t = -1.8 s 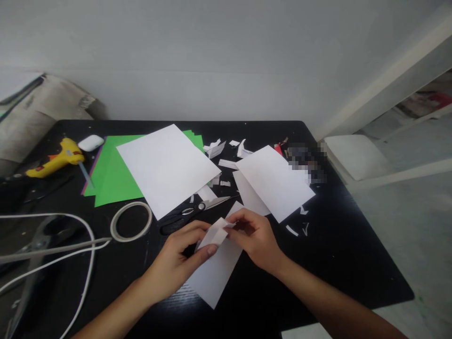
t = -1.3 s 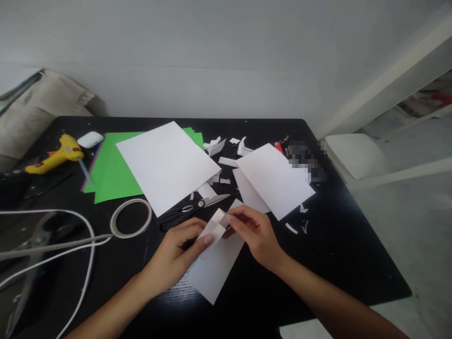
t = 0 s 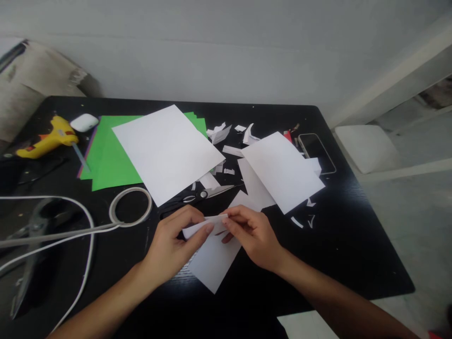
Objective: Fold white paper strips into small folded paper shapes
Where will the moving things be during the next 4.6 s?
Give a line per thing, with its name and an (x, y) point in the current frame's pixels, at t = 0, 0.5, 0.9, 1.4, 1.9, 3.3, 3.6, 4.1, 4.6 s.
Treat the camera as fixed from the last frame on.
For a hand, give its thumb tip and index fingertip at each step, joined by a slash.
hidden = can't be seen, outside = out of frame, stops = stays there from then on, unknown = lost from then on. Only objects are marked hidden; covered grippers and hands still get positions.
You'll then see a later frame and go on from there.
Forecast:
white paper strip: (205, 226) (203, 227) (203, 227) (201, 227) (201, 225) (190, 221) stops
left hand: (209, 225)/(205, 230) (210, 225)/(216, 218) (208, 226)/(216, 219) (209, 225)/(217, 219) (204, 217)/(196, 197) (213, 228)/(210, 229) (212, 228)/(208, 230) stops
right hand: (222, 222)/(220, 221) (222, 223)/(219, 222) (221, 225)/(218, 224) (221, 224)/(219, 220) (220, 226)/(222, 223) (215, 243)/(217, 233) stops

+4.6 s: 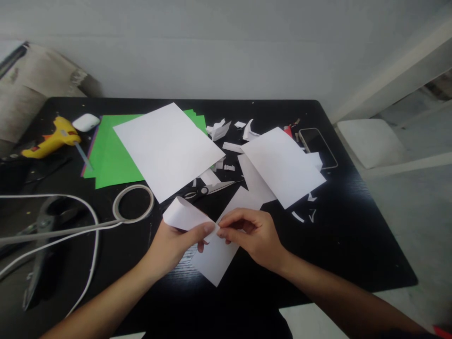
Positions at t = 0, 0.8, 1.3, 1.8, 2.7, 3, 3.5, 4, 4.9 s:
white paper strip: (189, 217) (189, 217) (189, 216) (187, 219) (187, 218) (187, 220) (198, 221) (197, 222) (203, 205)
left hand: (214, 223)/(209, 227) (212, 222)/(209, 227) (214, 224)/(209, 229) (214, 225)/(210, 229) (213, 225)/(209, 231) (215, 226)/(209, 230) (188, 203)/(185, 209) (186, 198)/(185, 202) (209, 218)/(210, 215)
right hand: (215, 236)/(220, 229) (216, 235)/(218, 226) (218, 235)/(219, 230) (218, 236)/(220, 231) (217, 236)/(220, 232) (217, 241)/(220, 232) (219, 231)/(221, 237) (218, 233)/(220, 239) (221, 222)/(224, 227)

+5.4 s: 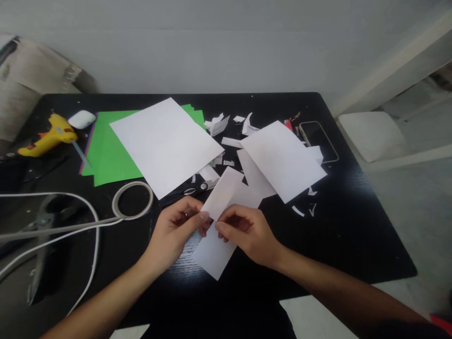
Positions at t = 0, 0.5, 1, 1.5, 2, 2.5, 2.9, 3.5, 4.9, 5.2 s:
white paper strip: (222, 194) (230, 222) (227, 251) (226, 243) (226, 244) (227, 242) (228, 242) (225, 244) (202, 209) (204, 205)
left hand: (208, 213)/(206, 219) (211, 234)/(206, 237) (210, 229)/(207, 234) (212, 223)/(214, 221) (212, 223)/(218, 221) (213, 223)/(216, 209) (213, 224)/(218, 221) (210, 221)/(212, 228) (180, 193)/(182, 203) (183, 195)/(185, 200)
right hand: (214, 227)/(218, 229) (243, 209)/(230, 193) (216, 243)/(217, 230) (215, 227)/(218, 225) (218, 224)/(219, 223) (219, 222)/(220, 224) (219, 221)/(220, 224) (215, 224)/(215, 229) (222, 214)/(222, 216) (224, 207)/(225, 210)

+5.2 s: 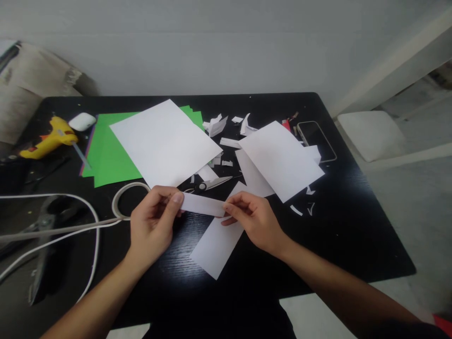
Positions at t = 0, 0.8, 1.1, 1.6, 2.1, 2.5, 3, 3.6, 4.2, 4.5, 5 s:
white paper strip: (203, 204) (206, 206) (206, 207) (206, 206) (205, 204) (206, 202) (209, 213) (201, 281) (204, 279) (207, 268) (210, 266)
left hand: (181, 195)/(183, 199) (186, 199)/(187, 203) (186, 199)/(188, 202) (184, 196)/(185, 201) (182, 195)/(183, 201) (183, 194)/(184, 200) (183, 210)/(183, 222) (213, 237)/(206, 244) (211, 234)/(209, 244) (211, 227)/(207, 237) (211, 228)/(210, 236)
right hand: (222, 206)/(223, 210) (218, 206)/(220, 209) (217, 208)/(219, 209) (216, 211)/(218, 214) (218, 208)/(222, 220) (221, 203)/(221, 214) (228, 199)/(226, 210) (209, 258)/(217, 259) (212, 247)/(218, 252) (214, 238)/(218, 236) (215, 234)/(219, 236)

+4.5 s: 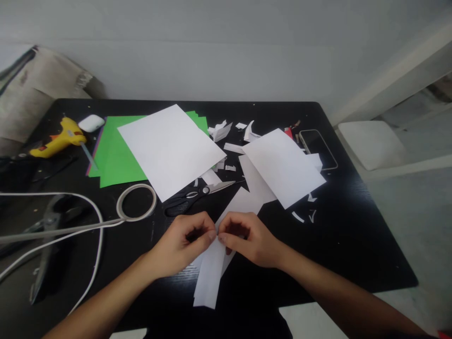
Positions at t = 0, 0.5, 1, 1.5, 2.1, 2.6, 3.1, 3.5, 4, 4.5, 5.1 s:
white paper strip: (210, 272) (213, 270) (207, 269) (215, 258) (223, 261) (218, 267) (221, 264) stops
left hand: (214, 231)/(210, 241) (214, 232)/(212, 240) (211, 230)/(208, 238) (214, 224)/(211, 232) (204, 226)/(200, 232) (214, 233)/(213, 239) (208, 231)/(208, 237) (207, 221)/(206, 223) (215, 233)/(216, 229) (211, 233)/(212, 228) (212, 232)/(212, 225)
right hand: (217, 242)/(221, 240) (218, 238)/(222, 240) (225, 239)/(226, 239) (218, 229)/(222, 233) (222, 224)/(227, 231) (217, 236)/(220, 240) (220, 230)/(225, 235) (220, 227)/(225, 232) (217, 238)/(219, 241) (219, 234)/(223, 237) (219, 236)/(222, 237)

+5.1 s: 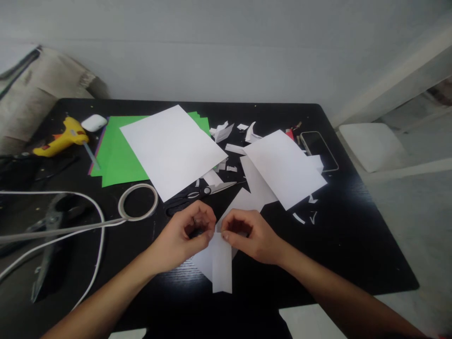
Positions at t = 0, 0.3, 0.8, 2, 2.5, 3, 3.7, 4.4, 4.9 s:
white paper strip: (222, 263) (227, 270) (224, 269) (222, 250) (222, 249) (210, 239) (213, 244) (219, 253) (214, 242)
large white square paper sheet: (173, 152) (173, 152) (173, 152) (173, 146) (158, 140) (152, 145) (153, 150) stops
left hand: (214, 232)/(214, 225) (219, 236)/(220, 232) (216, 238)/(217, 243) (191, 196)/(193, 186) (188, 193)/(179, 169) (184, 192)/(179, 174) (207, 226)/(221, 208) (214, 223)/(217, 220) (217, 223)/(215, 226)
right hand: (221, 236)/(223, 237) (222, 241)/(224, 241) (222, 242)/(223, 242) (221, 224)/(226, 226) (221, 222)/(227, 224) (223, 220)/(221, 212) (222, 219)/(220, 215) (220, 219)/(220, 215) (255, 188)/(277, 161)

